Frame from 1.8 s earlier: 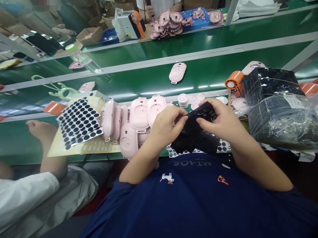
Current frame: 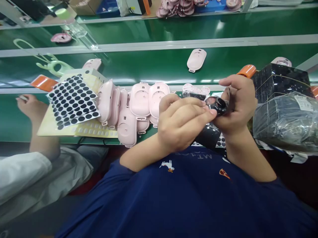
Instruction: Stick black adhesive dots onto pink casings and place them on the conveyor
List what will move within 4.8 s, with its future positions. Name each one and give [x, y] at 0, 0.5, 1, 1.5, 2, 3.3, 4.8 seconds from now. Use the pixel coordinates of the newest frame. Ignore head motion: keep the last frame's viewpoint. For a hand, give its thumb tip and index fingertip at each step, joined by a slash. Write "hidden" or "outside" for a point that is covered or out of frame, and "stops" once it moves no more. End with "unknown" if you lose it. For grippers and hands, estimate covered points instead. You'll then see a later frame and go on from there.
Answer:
white sheet of black adhesive dots: [214, 106] [208, 90] [204, 92] [201, 110] [207, 105] [198, 113] [199, 119]
black film with round cutouts: [214, 106] [197, 98] [192, 101] [197, 110] [200, 109] [198, 113] [199, 119]
left hand: [211, 123]/[217, 125] [197, 102]/[195, 101] [198, 109]/[193, 105] [202, 120]/[203, 116] [199, 119]/[200, 117] [196, 109]/[195, 109] [196, 122]/[194, 122]
right hand: [221, 85]/[224, 70] [202, 111]/[201, 107] [199, 118]/[197, 104] [205, 117]/[202, 112] [209, 112]/[205, 110] [205, 113]/[206, 117] [209, 119]/[205, 118]

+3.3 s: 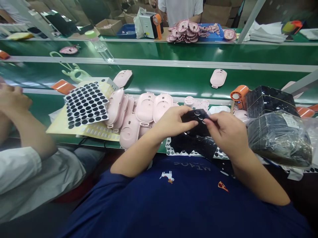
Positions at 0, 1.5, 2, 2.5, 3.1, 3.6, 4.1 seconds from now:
white sheet of black adhesive dots: [197, 122] [198, 128] [190, 130] [193, 138] [184, 139] [169, 109] [194, 113]
black film with round cutouts: [197, 122] [198, 128] [190, 130] [193, 138] [184, 140] [169, 109] [194, 113]
left hand: [196, 119]/[194, 119] [195, 131]/[193, 131] [193, 128]/[188, 127] [188, 133]/[183, 133] [174, 139]/[174, 141] [168, 107]/[168, 106] [183, 109]/[177, 92]
right hand: [203, 122]/[204, 126] [207, 128]/[203, 128] unknown

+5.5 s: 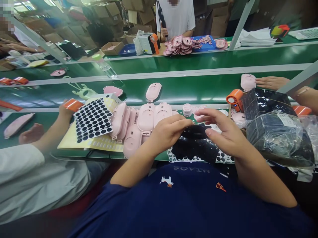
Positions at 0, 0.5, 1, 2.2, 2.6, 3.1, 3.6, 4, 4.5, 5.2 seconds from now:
white sheet of black adhesive dots: [195, 131] [187, 130] [187, 129] [191, 137] [186, 141] [188, 146] [187, 141] [192, 141] [187, 138] [186, 141]
black film with round cutouts: [195, 131] [187, 135] [187, 129] [191, 137] [186, 141] [188, 146] [187, 141] [192, 141] [187, 138] [187, 143]
left hand: [185, 127]/[196, 124] [183, 131]/[187, 134] [184, 121]/[184, 117] [189, 134]/[187, 137] [184, 130]/[184, 132] [188, 132]/[187, 135] [183, 134]/[188, 131] [189, 140]/[194, 138] [181, 140]/[182, 137] [179, 139]/[181, 138]
right hand: [201, 131]/[192, 115] [192, 130]/[184, 127] [195, 126]/[192, 124] [185, 154]/[179, 147] [193, 148]/[187, 143] [192, 147]/[188, 138] [191, 155]/[185, 150] [190, 159]/[183, 150] [187, 161]/[181, 148] [197, 156]/[193, 149]

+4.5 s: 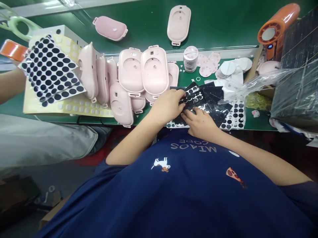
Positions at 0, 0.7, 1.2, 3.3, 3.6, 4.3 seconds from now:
white sheet of black adhesive dots: [190, 100] [189, 105] [198, 104] hidden [196, 107] [194, 104]
black film with round cutouts: [190, 100] [190, 107] [198, 104] hidden [196, 108] [194, 107]
left hand: [183, 103]/[184, 99] [179, 101]/[182, 101] [190, 104]/[193, 104] unknown
right hand: [189, 127]/[182, 113] [200, 122]/[196, 114] [202, 122]/[195, 111] unknown

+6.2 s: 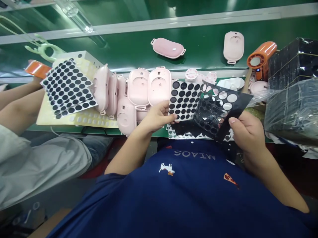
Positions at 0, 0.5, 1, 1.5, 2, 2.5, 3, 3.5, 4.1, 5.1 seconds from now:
white sheet of black adhesive dots: [185, 102] [194, 107] [201, 108] [198, 119] [202, 119] [200, 118] [204, 117] [203, 117] [208, 111] [197, 119]
black film with round cutouts: [219, 111] [235, 113] [202, 110] [200, 120] [204, 120] [201, 119] [206, 118] [204, 119] [216, 128] [241, 124]
left hand: [181, 117]/[178, 110] [188, 114]/[187, 116] [198, 115]/[195, 109] [190, 119]/[191, 110] [198, 121]/[206, 112] [193, 118]/[198, 111] [202, 119]/[208, 116] [199, 117]/[205, 113] [216, 111]/[219, 113] [212, 133]/[218, 116]
right hand: [226, 119]/[220, 121] [254, 110]/[245, 111] [198, 129]/[192, 124] [213, 139]/[204, 135] [211, 139]/[203, 135] [213, 131]/[208, 127] [214, 133]/[208, 129] [217, 127]/[210, 121] [221, 126]/[213, 121] [252, 131]/[246, 128]

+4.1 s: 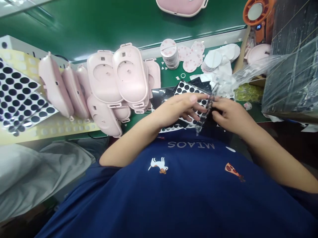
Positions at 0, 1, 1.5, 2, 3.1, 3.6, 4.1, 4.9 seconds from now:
white sheet of black adhesive dots: [190, 100] [184, 108] stops
black film with round cutouts: [207, 115] [234, 109] [251, 111] [274, 115] [263, 102] [243, 99] [204, 76] [82, 38]
left hand: [200, 98]/[207, 98] [204, 121]/[209, 100] [199, 114]/[204, 93] [176, 93]/[193, 78] [187, 102]/[194, 97] [208, 125]/[205, 120] [198, 109]/[196, 109] [47, 54]/[90, 68]
right hand: [212, 112]/[204, 107] [247, 115]/[241, 112] unknown

